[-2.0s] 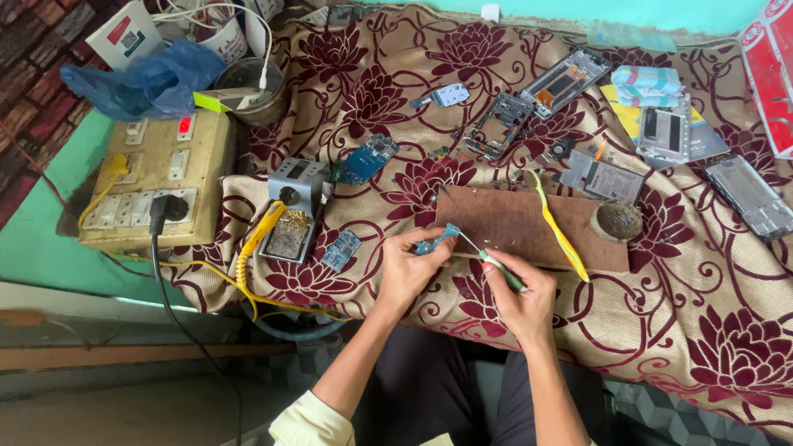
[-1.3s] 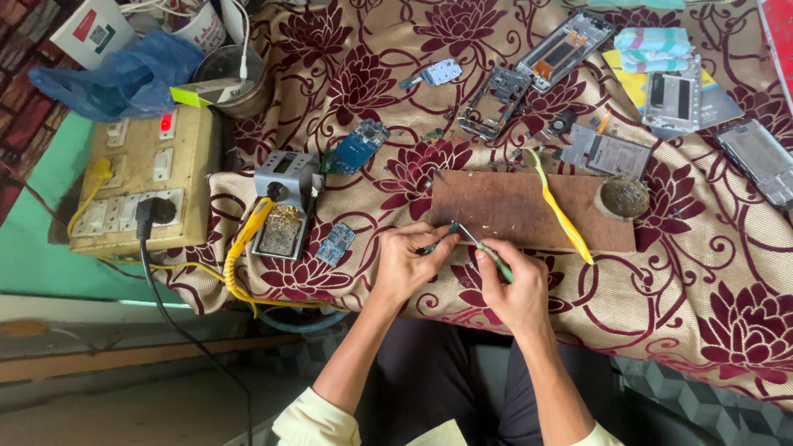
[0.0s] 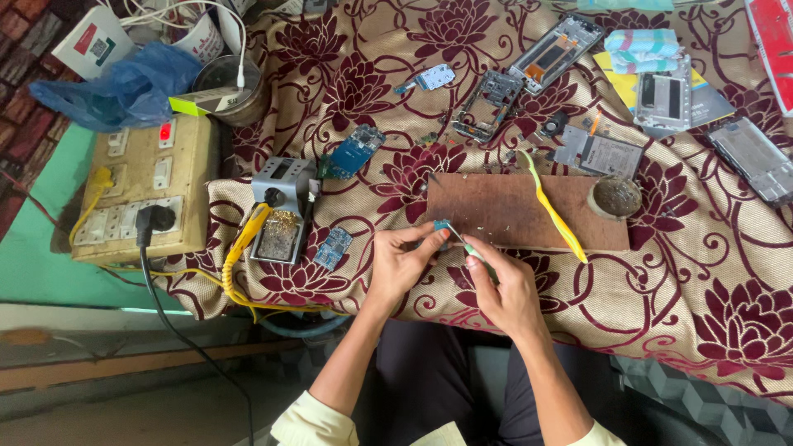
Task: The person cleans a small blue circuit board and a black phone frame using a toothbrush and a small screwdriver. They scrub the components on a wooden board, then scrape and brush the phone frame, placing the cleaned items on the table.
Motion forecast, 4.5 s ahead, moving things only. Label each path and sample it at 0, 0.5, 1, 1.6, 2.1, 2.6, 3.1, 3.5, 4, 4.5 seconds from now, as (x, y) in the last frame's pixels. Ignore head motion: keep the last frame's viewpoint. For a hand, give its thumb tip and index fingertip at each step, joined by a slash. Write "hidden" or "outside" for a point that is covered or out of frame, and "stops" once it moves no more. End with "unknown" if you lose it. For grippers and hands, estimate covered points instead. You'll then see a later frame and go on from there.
small green and white screwdriver: (473, 253) (473, 248) (474, 249) (477, 252) (472, 250) (473, 253) (455, 254) (449, 254) (471, 248) (507, 244)
left hand: (444, 231)/(446, 225) (444, 242)/(444, 239) (448, 238)/(445, 228) (446, 233)/(451, 230) (446, 236)/(445, 239) (449, 246)/(449, 242) (449, 236)/(441, 244) (443, 234)/(437, 241) (445, 234)/(449, 237) (444, 241)/(452, 237)
right hand: (471, 258)/(467, 235) (478, 257)/(475, 236) (476, 249)/(472, 251) (471, 250)/(467, 239) (474, 251)/(469, 242) (476, 258)/(469, 255) (456, 256)/(450, 258) (445, 258)/(444, 252) (474, 253)/(477, 255) (485, 239)/(489, 238)

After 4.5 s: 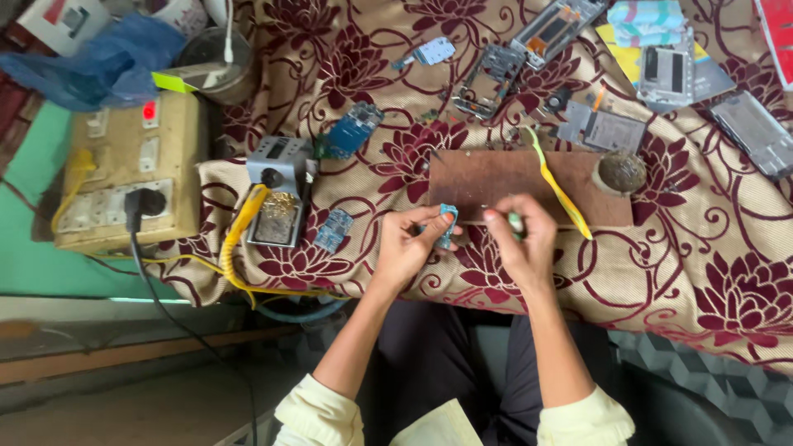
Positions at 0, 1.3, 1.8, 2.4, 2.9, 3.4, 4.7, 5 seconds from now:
small blue circuit board: (447, 224) (504, 186) (500, 189) (493, 192) (466, 207) (462, 196) (461, 202) (466, 211)
small green and white screwdriver: (513, 221) (563, 202) (562, 208) (557, 206) (519, 214) (529, 211) (527, 159) (534, 174)
left hand: (447, 218)/(455, 214) (402, 190)/(406, 189) (431, 204)/(420, 188) (443, 212)/(443, 210) (451, 211)/(442, 192) (447, 215)/(444, 206) (446, 200)/(433, 194) (446, 199)/(432, 190)
right hand: (490, 215)/(494, 214) (531, 197)/(526, 196) (525, 201)/(521, 200) (521, 202)/(518, 201) (493, 211)/(490, 211) (504, 207)/(504, 199) (535, 192)/(526, 164) (558, 212)/(565, 184)

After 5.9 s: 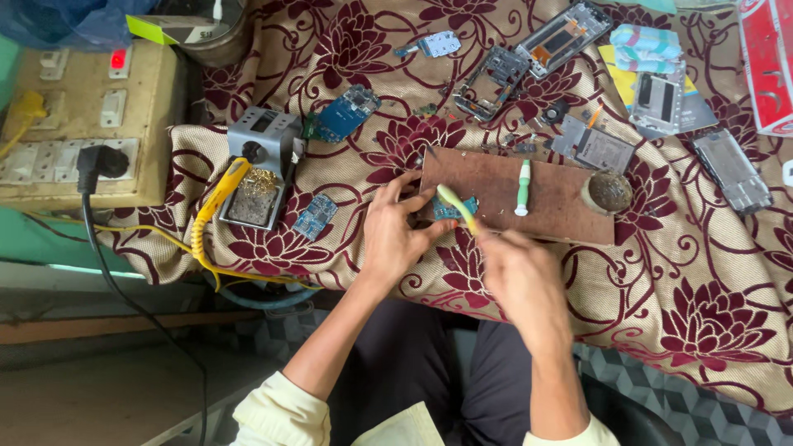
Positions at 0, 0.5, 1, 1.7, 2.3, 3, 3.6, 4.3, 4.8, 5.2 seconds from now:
small blue circuit board: (451, 208) (452, 208) (454, 207) (439, 187) (440, 186) (441, 183) (450, 191) (457, 192) stops
yellow toothbrush: (475, 228) (461, 240) (514, 230) (486, 243) (527, 251) (489, 258) (484, 219) (472, 232) (474, 226) (469, 222)
left hand: (453, 230)/(433, 191) (447, 232)/(431, 192) (439, 211)/(434, 200) (425, 177)/(417, 181) (433, 203)/(434, 178) (434, 201)/(436, 179) (447, 211)/(443, 188) (451, 212)/(447, 192) stops
right hand: (496, 258)/(488, 239) (477, 259)/(467, 230) (512, 244)/(517, 221) (495, 266)/(494, 233) (526, 271)/(529, 244) (496, 281)/(492, 258) (493, 243)/(486, 215) (480, 259)/(468, 248) (478, 259)/(470, 241) (472, 247)/(472, 237)

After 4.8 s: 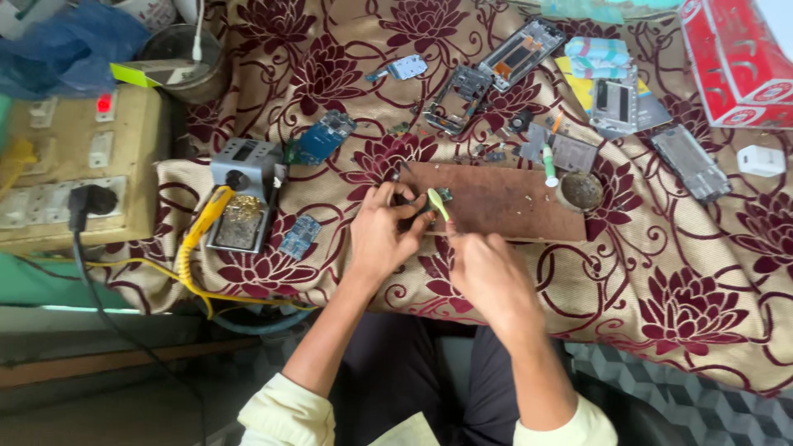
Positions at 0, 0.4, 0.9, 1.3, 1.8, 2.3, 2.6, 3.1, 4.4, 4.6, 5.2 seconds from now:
yellow toothbrush: (452, 233) (447, 229) (453, 227) (463, 236) (473, 231) (465, 220) (460, 222) (442, 234) (461, 234) (465, 234) (443, 238)
right hand: (458, 263)/(450, 247) (451, 252)/(451, 243) (460, 246)/(465, 239) (475, 266)/(467, 230) (479, 257)/(472, 221) (470, 261)/(467, 217) (465, 256)/(463, 215) (454, 265)/(451, 222) (465, 257)/(464, 229) (467, 256)/(463, 221) (449, 273)/(446, 229)

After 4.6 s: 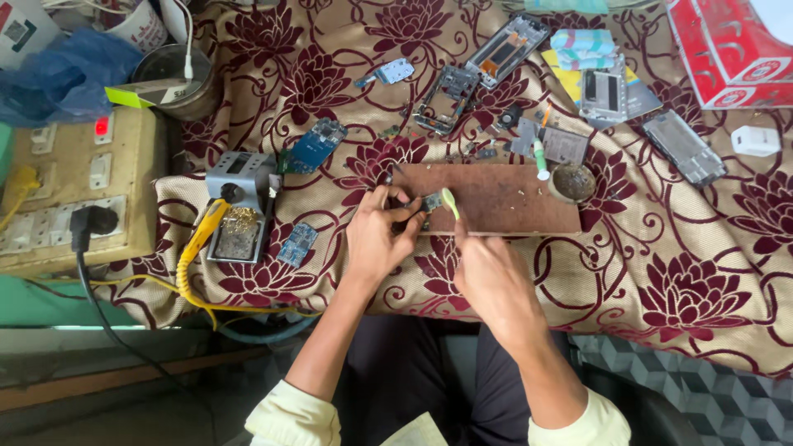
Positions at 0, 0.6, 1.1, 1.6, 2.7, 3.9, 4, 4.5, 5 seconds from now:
yellow toothbrush: (462, 230) (441, 236) (439, 223) (455, 226) (449, 230) (434, 233) (436, 234) (442, 237) (453, 227)
right hand: (466, 252)/(460, 218) (449, 270)/(444, 227) (448, 258)/(441, 216) (472, 258)/(449, 225) (459, 263)/(446, 229) (444, 259)/(443, 222) (442, 262)/(436, 232) (450, 265)/(439, 233) (463, 254)/(455, 222)

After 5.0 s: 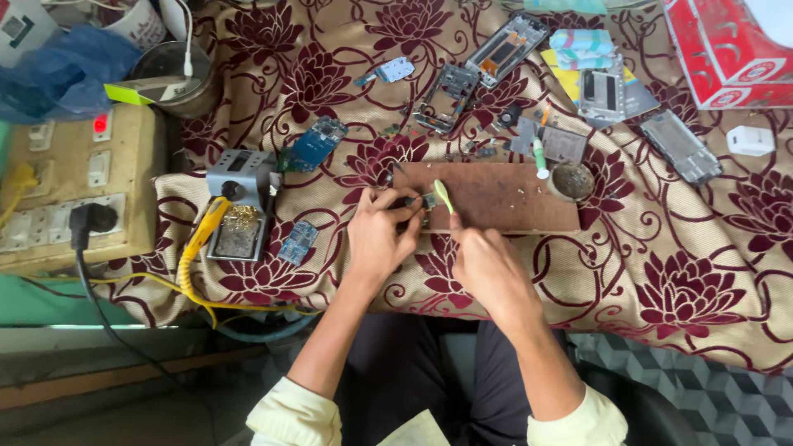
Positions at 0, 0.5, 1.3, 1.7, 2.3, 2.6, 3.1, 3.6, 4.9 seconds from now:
yellow toothbrush: (457, 223) (513, 222) (504, 242) (473, 239) (440, 237) (434, 228) (435, 234) (434, 233) (446, 239)
left hand: (416, 217)/(418, 206) (438, 231)/(420, 210) (405, 200)/(401, 193) (407, 217)/(402, 201) (412, 226)/(412, 215) (415, 223)/(413, 216) (417, 224)/(415, 216) (415, 223)/(415, 215) (414, 227)/(421, 212)
right hand: (467, 249)/(459, 218) (511, 240)/(512, 217) (499, 257)/(493, 250) (480, 258)/(474, 223) (443, 259)/(438, 225) (445, 271)/(440, 222) (446, 279)/(443, 223) (454, 272)/(443, 221) (451, 278)/(450, 226)

